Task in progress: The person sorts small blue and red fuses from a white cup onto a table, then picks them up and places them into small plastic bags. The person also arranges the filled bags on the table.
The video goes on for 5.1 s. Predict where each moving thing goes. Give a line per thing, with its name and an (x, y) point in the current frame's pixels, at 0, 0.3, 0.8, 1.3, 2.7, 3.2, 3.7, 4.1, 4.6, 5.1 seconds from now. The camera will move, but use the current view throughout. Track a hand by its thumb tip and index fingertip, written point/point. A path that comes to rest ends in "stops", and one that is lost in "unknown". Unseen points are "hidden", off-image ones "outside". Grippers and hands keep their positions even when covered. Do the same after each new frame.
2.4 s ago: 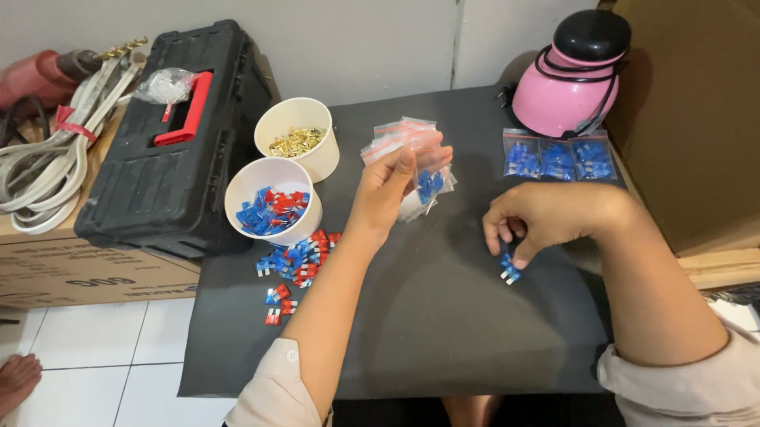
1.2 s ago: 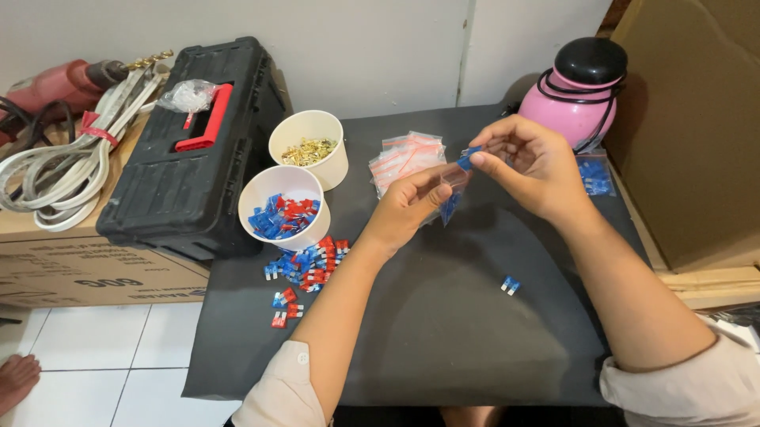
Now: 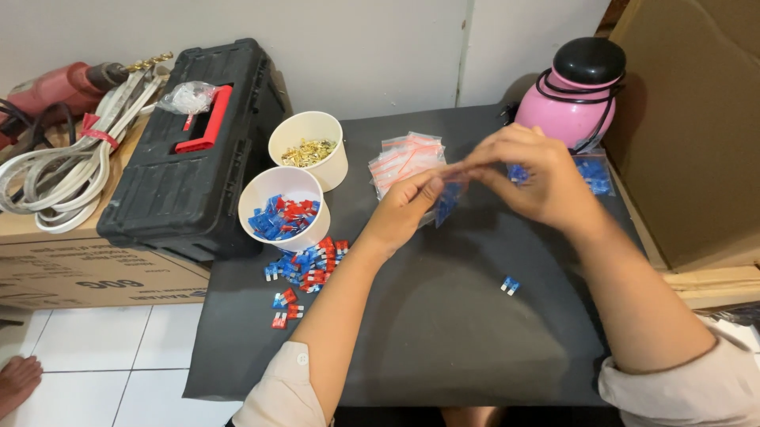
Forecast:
clear zip bag of blue fuses: (448, 199) (438, 189) (446, 191) (452, 197) (448, 185) (463, 192) (456, 180) (443, 185) (447, 190) (449, 201)
blue blade fuse: (509, 286) (510, 284) (474, 164) hidden hidden hidden hidden hidden hidden hidden
left hand: (445, 177)/(464, 166) (411, 157)/(440, 146) (438, 174)/(456, 154) (449, 187)/(460, 170) (463, 200)/(454, 174) (483, 215)/(476, 189) (472, 187)/(460, 165) (435, 169)/(430, 166) (440, 173)/(432, 177) (452, 185)/(444, 185)
right hand: (465, 170)/(461, 169) (521, 302)/(504, 279) (485, 168)/(485, 162) (464, 176)/(459, 165) (465, 172)/(475, 120) (469, 172)/(492, 120) (465, 165)/(476, 119) (463, 165)/(471, 130) (466, 165)/(474, 140) (458, 184)/(458, 151)

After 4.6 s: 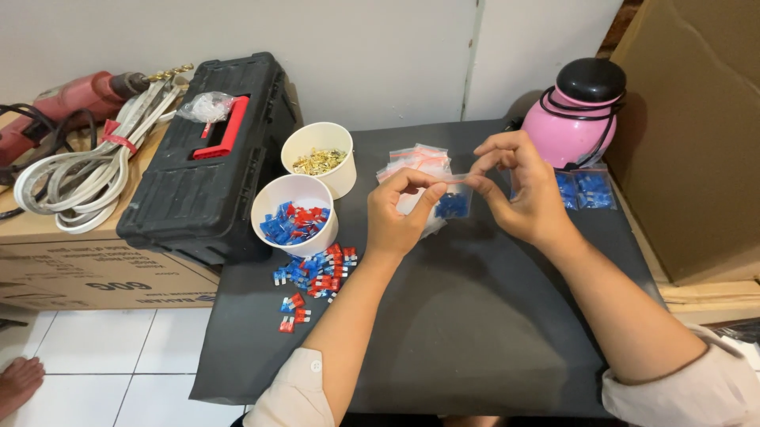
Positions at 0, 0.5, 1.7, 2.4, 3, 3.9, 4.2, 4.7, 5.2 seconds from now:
clear zip bag of blue fuses: (451, 199) (453, 209) (478, 188) (486, 170) (498, 178) (501, 188) stops
left hand: (444, 183)/(437, 186) (456, 195)/(449, 194) (481, 202)/(474, 170) (489, 194)/(494, 188) (486, 214)/(505, 174) (516, 181)/(528, 142) (392, 290)/(391, 254) (298, 318)/(287, 301) (278, 300)/(266, 305)
right hand: (470, 175)/(478, 152) (462, 194)/(463, 162) (488, 167)/(486, 149) (503, 181)/(502, 176) (551, 187)/(546, 179) (538, 179)/(534, 177) (441, 238)/(419, 199) (309, 286)/(300, 274) (303, 276)/(295, 270)

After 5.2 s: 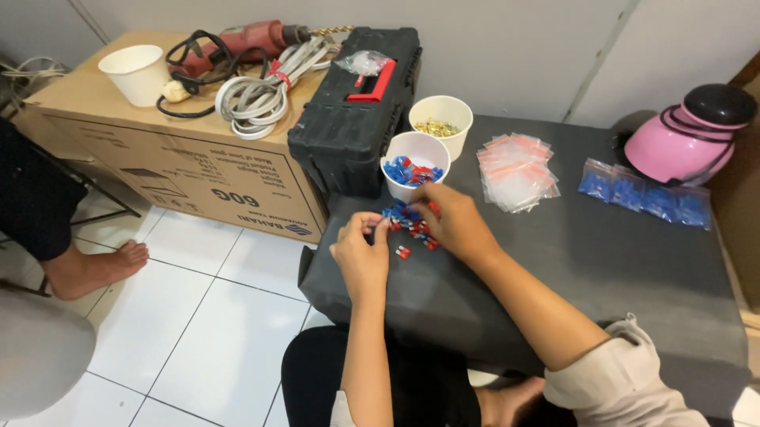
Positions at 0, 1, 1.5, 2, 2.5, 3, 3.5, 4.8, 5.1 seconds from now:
blue blade fuse: (387, 221) (475, 250) (510, 247) (575, 239) stops
blue blade fuse: (412, 211) (503, 255) (549, 248) (590, 241) stops
blue blade fuse: hidden hidden hidden hidden hidden hidden (386, 212) (580, 257) (575, 245)
blue blade fuse: hidden hidden hidden hidden hidden hidden (396, 213) (592, 252) (588, 247)
left hand: (387, 223)/(378, 224) (489, 280)/(480, 258) (518, 282)/(514, 252) (575, 262)/(572, 238) (570, 278)/(579, 236) (385, 210)/(378, 199) (382, 212)/(378, 210) (574, 258)/(569, 252) (572, 248)/(572, 229)
right hand: (413, 208)/(411, 201) (524, 269)/(521, 247) (529, 277)/(520, 256) (593, 250)/(598, 239) (592, 251)/(601, 223) (432, 227)/(425, 215) (406, 213)/(406, 213) (604, 252)/(605, 236) (599, 251)/(601, 232)

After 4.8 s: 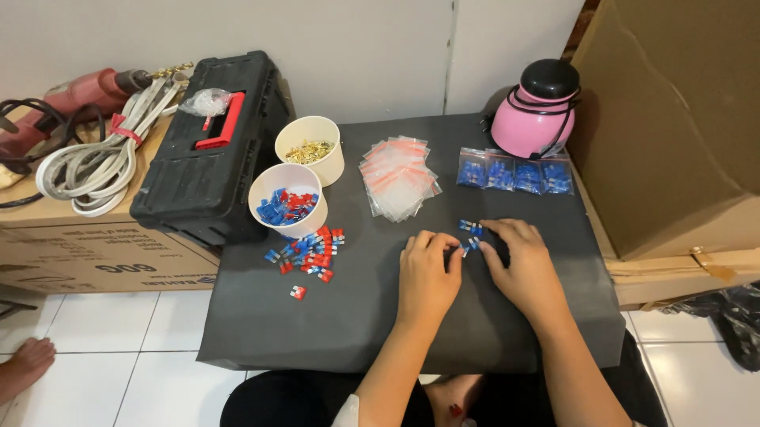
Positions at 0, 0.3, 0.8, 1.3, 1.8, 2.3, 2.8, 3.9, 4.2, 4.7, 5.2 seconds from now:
blue blade fuse: (464, 250) (459, 239) (459, 237) (460, 235) (460, 235) (460, 235) (460, 235) hidden hidden hidden hidden
blue blade fuse: hidden hidden hidden hidden (269, 253) (442, 262) (455, 251) (457, 245) (457, 245) (457, 245) hidden
blue blade fuse: hidden hidden hidden hidden hidden (460, 263) (473, 247) (472, 247) (472, 247) (472, 247) hidden
blue blade fuse: hidden hidden hidden hidden hidden hidden hidden (284, 248) (283, 253) (401, 289) (458, 256)
blue blade fuse: hidden hidden hidden hidden hidden hidden hidden hidden hidden (407, 275) (468, 255)
left hand: (460, 252)/(454, 248) (457, 242)/(453, 224) (407, 225)/(398, 197) (273, 255)/(264, 249) (274, 249)/(266, 245) (439, 271)/(438, 261) (459, 257)/(446, 234) (287, 254)/(279, 248) (285, 254)/(275, 251) (398, 286)/(398, 284) (457, 254)/(444, 256)
right hand: (484, 241)/(483, 224) (481, 240)/(480, 221) (441, 237)/(443, 198) (280, 243)/(275, 244) (322, 256)/(316, 256) (465, 274)/(463, 271) (483, 247)/(478, 218) (315, 244)/(303, 243) (311, 247)/(309, 246) (421, 283)/(417, 276) (477, 269)/(473, 264)

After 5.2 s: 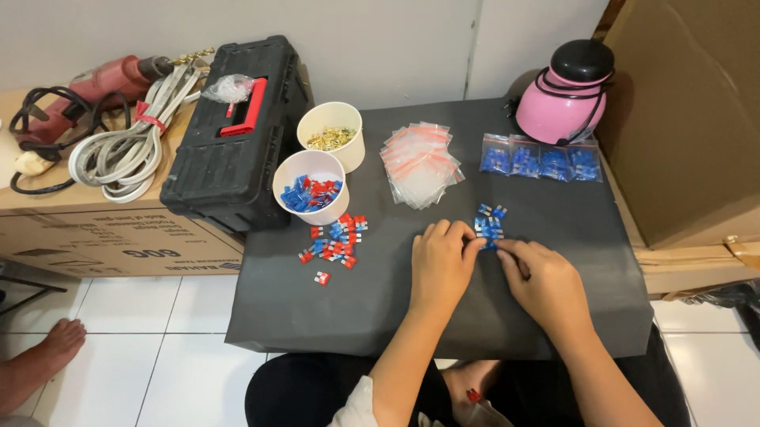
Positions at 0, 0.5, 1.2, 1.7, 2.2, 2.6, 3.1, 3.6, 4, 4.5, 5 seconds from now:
blue blade fuse: hidden hidden (314, 244) (373, 254) (478, 261) hidden hidden hidden hidden hidden hidden
blue blade fuse: hidden hidden (337, 232) (385, 222) (493, 260) hidden hidden hidden hidden hidden hidden
empty clear zip bag: hidden hidden hidden hidden hidden hidden (418, 175) (418, 175) (412, 162) (410, 159) (402, 149)
left hand: (483, 240)/(469, 242) (386, 251)/(382, 240) (319, 248)/(309, 246) (376, 255)/(373, 252) (477, 262)/(471, 257) (445, 216)/(443, 215) (400, 197)/(404, 191) (390, 136)/(385, 130) (390, 138)/(400, 150) (396, 138)/(405, 164) (389, 129)/(402, 127)
right hand: (503, 255)/(499, 251) (472, 259)/(464, 241) (343, 230)/(341, 229) (390, 226)/(386, 223) (499, 266)/(498, 267) (467, 249)/(489, 190) (464, 230)/(464, 204) (427, 161)/(416, 142) (427, 165)/(411, 147) (425, 155)/(421, 152) (422, 161)/(406, 158)

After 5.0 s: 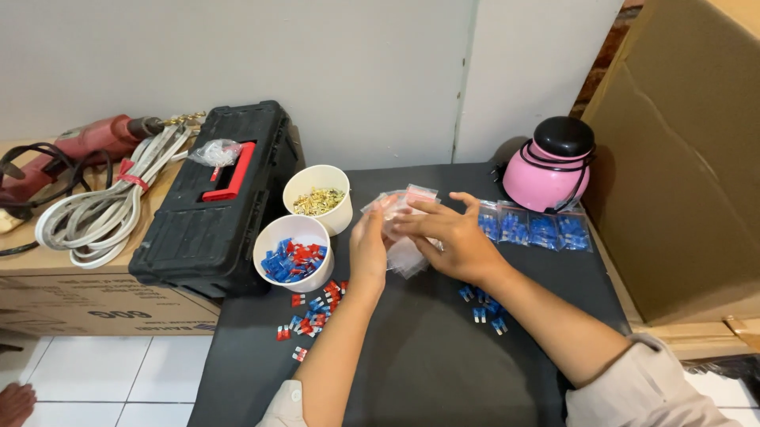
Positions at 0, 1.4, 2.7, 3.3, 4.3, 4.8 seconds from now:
empty clear zip bag: (393, 221) (389, 224) (415, 231) (418, 237) (391, 213) (389, 213)
left hand: (380, 201)/(394, 197) (351, 203)/(377, 187) (439, 241)/(422, 206) (445, 251)/(430, 218) (387, 204)/(380, 185) (380, 203)/(381, 181)
right hand: (413, 234)/(397, 232) (413, 238)/(412, 236) (425, 223)/(430, 226) (436, 222)/(435, 228) (412, 250)/(421, 236) (427, 206)/(427, 223)

